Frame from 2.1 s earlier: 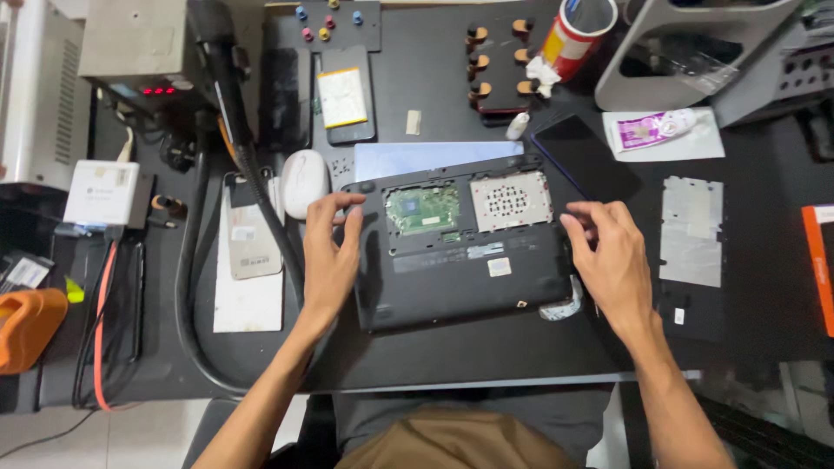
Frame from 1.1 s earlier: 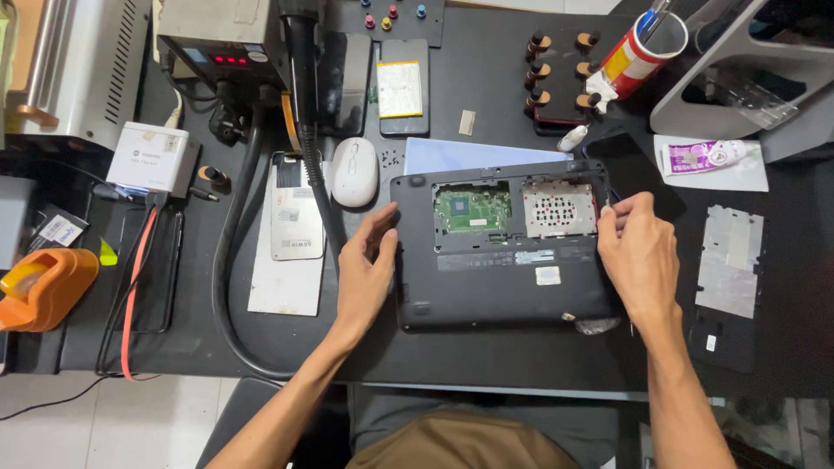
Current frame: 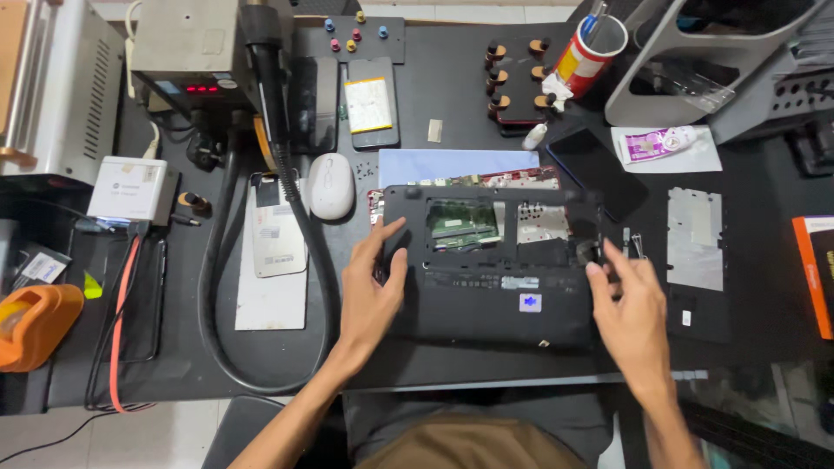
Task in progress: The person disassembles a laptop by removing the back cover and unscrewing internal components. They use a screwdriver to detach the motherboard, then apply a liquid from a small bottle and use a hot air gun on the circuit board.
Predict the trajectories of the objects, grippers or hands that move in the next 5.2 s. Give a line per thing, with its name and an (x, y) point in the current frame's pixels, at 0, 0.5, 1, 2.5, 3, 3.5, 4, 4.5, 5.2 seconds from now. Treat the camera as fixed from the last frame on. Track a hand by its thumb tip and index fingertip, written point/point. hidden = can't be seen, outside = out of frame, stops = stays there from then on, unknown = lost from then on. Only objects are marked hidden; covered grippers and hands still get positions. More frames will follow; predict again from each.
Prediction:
black laptop bottom cover: (493, 270) (515, 285) (523, 278) (487, 282) (488, 284) (490, 283) (491, 283) (502, 281) (506, 281)
black access panel with foil lining: (696, 263) (696, 263) (699, 268) (506, 238) (500, 246) (504, 248) (505, 250) (515, 253) (517, 252)
left hand: (400, 257)/(395, 225) (443, 254)/(440, 222) (578, 265)/(591, 233) (496, 367)/(501, 302) (495, 365)/(501, 302) (498, 364)/(503, 302) (501, 363)/(505, 302) (501, 350)/(496, 291) (434, 254)/(406, 211)
right hand: (591, 268)/(604, 240) (638, 286)/(644, 290) (680, 290)/(753, 277) (530, 270)/(543, 205) (527, 279)/(531, 212) (530, 281)/(534, 217) (527, 284)/(532, 221) (571, 267)/(599, 222) (595, 270)/(611, 257)

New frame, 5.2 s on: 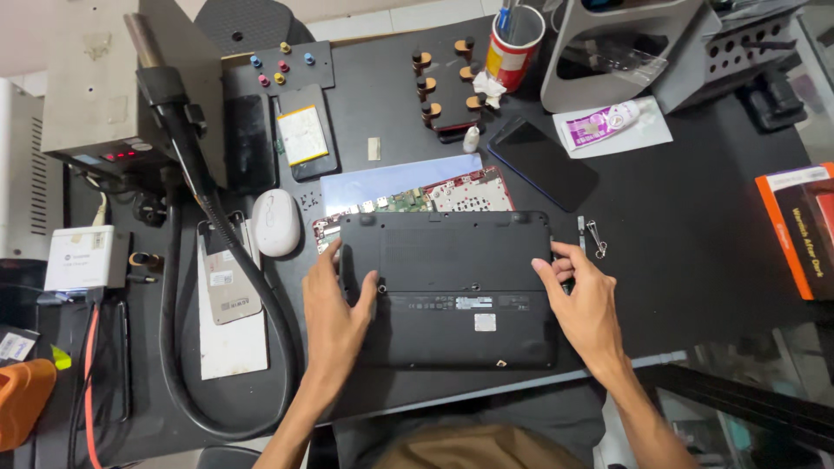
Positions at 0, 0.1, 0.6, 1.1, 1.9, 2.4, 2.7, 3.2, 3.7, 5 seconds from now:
black laptop bottom cover: (447, 290) (449, 290) (478, 289) (484, 298) (481, 312) (479, 317) (471, 324) (463, 336) (456, 345) (639, 275)
black access panel with foil lining: (457, 258) (459, 257) (491, 252) (497, 261) (496, 277) (493, 285) (488, 295) (480, 313) (472, 322) (622, 295)
left hand: (372, 276)/(335, 239) (367, 268)/(334, 237) (386, 250)/(380, 218) (405, 272)/(399, 248) (403, 280)/(402, 251) (402, 285)/(398, 249) (403, 292)/(403, 254) (411, 309)/(417, 276) (413, 301)/(416, 275) (509, 242)/(523, 190)
right hand: (536, 263)/(553, 247) (540, 265)/(557, 249) (598, 251)/(597, 250) (603, 255)/(598, 253) (620, 244)/(600, 229) (589, 257)/(582, 233) (534, 275)/(537, 238) (469, 295)/(476, 270) (433, 277)/(468, 252) (709, 392)/(696, 363)

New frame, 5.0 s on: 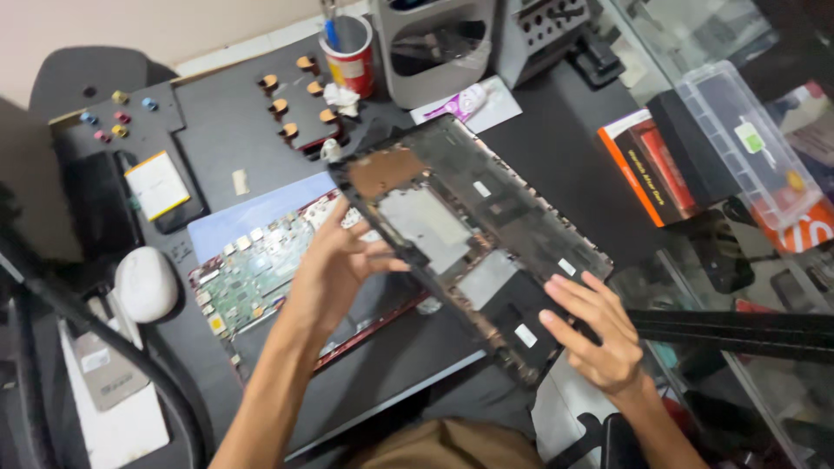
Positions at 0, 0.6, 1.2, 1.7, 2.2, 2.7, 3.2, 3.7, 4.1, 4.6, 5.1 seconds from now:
black laptop bottom cover: (472, 245) (566, 218) (577, 202) stops
black access panel with foil lining: (463, 267) (549, 237) (552, 228) stops
precision screwdriver: hidden (432, 253) (432, 253) (432, 253) (428, 213) (410, 225) (404, 228) (389, 229) stops
left hand: (357, 245)/(367, 190) (506, 195)/(492, 174) (418, 203)/(424, 180) (281, 269)/(285, 256) (409, 315)/(394, 257) stops
right hand: (569, 331)/(546, 309) (623, 307)/(601, 283) (609, 293)/(598, 265) (443, 254)/(444, 227) (424, 227)/(422, 208) (413, 238)/(433, 204) (408, 241)/(424, 216) (387, 240)/(406, 218) (401, 232)/(404, 220) (396, 231)/(408, 219) (392, 236)/(406, 220)

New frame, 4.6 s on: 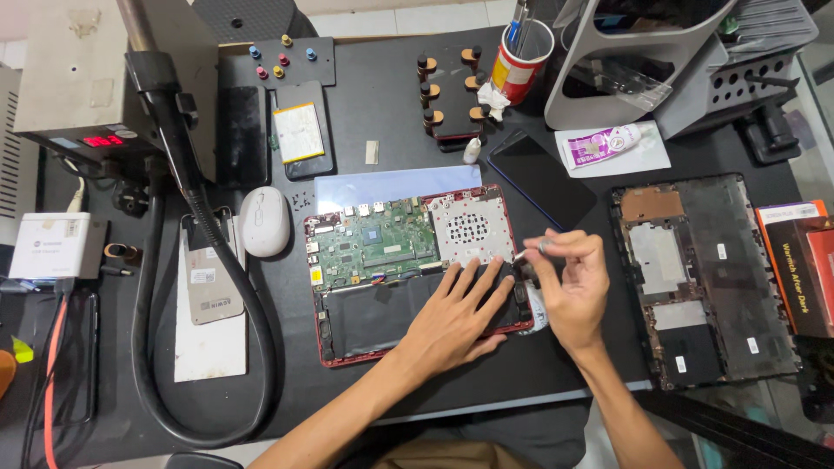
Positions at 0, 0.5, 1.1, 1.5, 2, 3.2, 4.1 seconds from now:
precision screwdriver: (532, 250) (531, 252) (531, 252) (533, 252) (531, 257) (377, 262) (307, 278)
left hand: (502, 340)/(507, 278) (503, 339)/(508, 277) (503, 339)/(508, 277) (503, 340)/(507, 277) (497, 301)/(485, 265) (278, 209)/(282, 199) (300, 289)/(300, 265)
right hand: (530, 254)/(551, 248) (523, 257)/(548, 248) (527, 261)/(550, 249) (537, 259)/(553, 251) (549, 259)/(573, 250) (398, 257)/(413, 243) (321, 284)/(317, 271)

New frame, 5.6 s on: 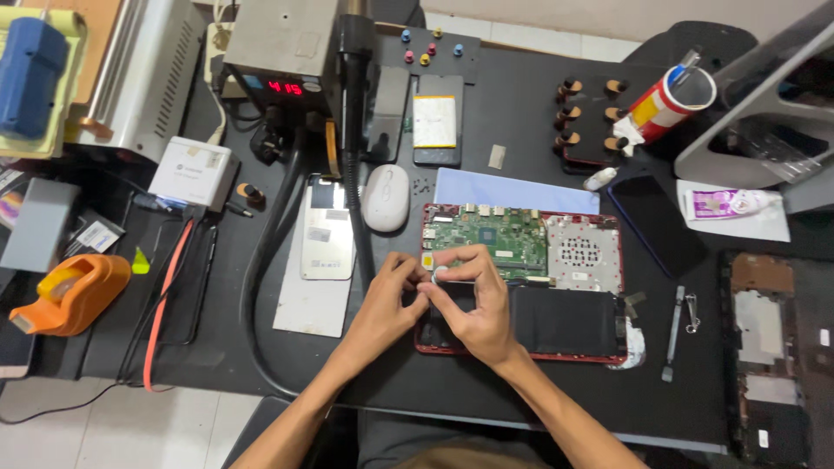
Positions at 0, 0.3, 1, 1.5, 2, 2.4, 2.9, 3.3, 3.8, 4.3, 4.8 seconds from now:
precision screwdriver: (437, 276) (440, 277) (437, 276) (435, 277) (507, 260) (658, 293) (636, 302) (647, 301) stops
flat black laptop battery: (524, 319) (524, 319) (524, 319) (524, 319) (524, 319) (524, 319) (524, 319) (531, 326) (529, 323) (543, 331) (654, 300)
left hand: (429, 291)/(425, 277) (433, 296)/(427, 277) (432, 294)/(425, 276) (435, 292)/(428, 271) (417, 242)/(416, 228) (413, 192)/(412, 188) (469, 261)/(468, 238) (497, 329)/(488, 287) (497, 325)/(491, 284) (507, 323)/(499, 280) (577, 293)/(597, 292)
right hand: (429, 285)/(444, 274) (437, 285)/(451, 277) (438, 288)/(446, 278) (442, 287)/(447, 275) (526, 262)/(543, 248) (666, 266)/(677, 252) (648, 282)/(651, 271) (543, 355)/(571, 298) (535, 352)/(573, 298) (575, 330)/(585, 307) (703, 347)/(716, 331)

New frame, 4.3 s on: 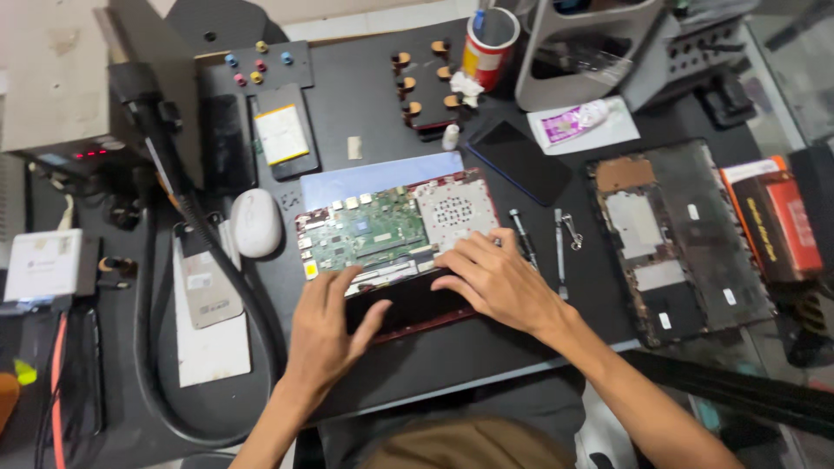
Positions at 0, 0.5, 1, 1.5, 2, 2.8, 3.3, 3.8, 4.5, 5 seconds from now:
flat black laptop battery: (414, 300) (501, 236) (635, 257) (735, 223) (718, 205) (712, 222) stops
left hand: (379, 305)/(352, 268) (416, 256)/(445, 247) (608, 249)/(608, 271) (658, 300)/(657, 259) (660, 296)/(655, 257) (658, 295)/(656, 254) (569, 319)/(570, 280) (419, 296)/(410, 268) (419, 302)/(405, 271) (417, 301)/(409, 287)
right hand: (438, 289)/(442, 264) (542, 263)/(542, 245) (637, 321)/(680, 272) (711, 269)/(751, 233) (704, 243)/(728, 209) (709, 232)/(724, 198) (692, 228)/(706, 199) (514, 244)/(517, 256) (430, 288)/(432, 263) (433, 289)/(435, 270)

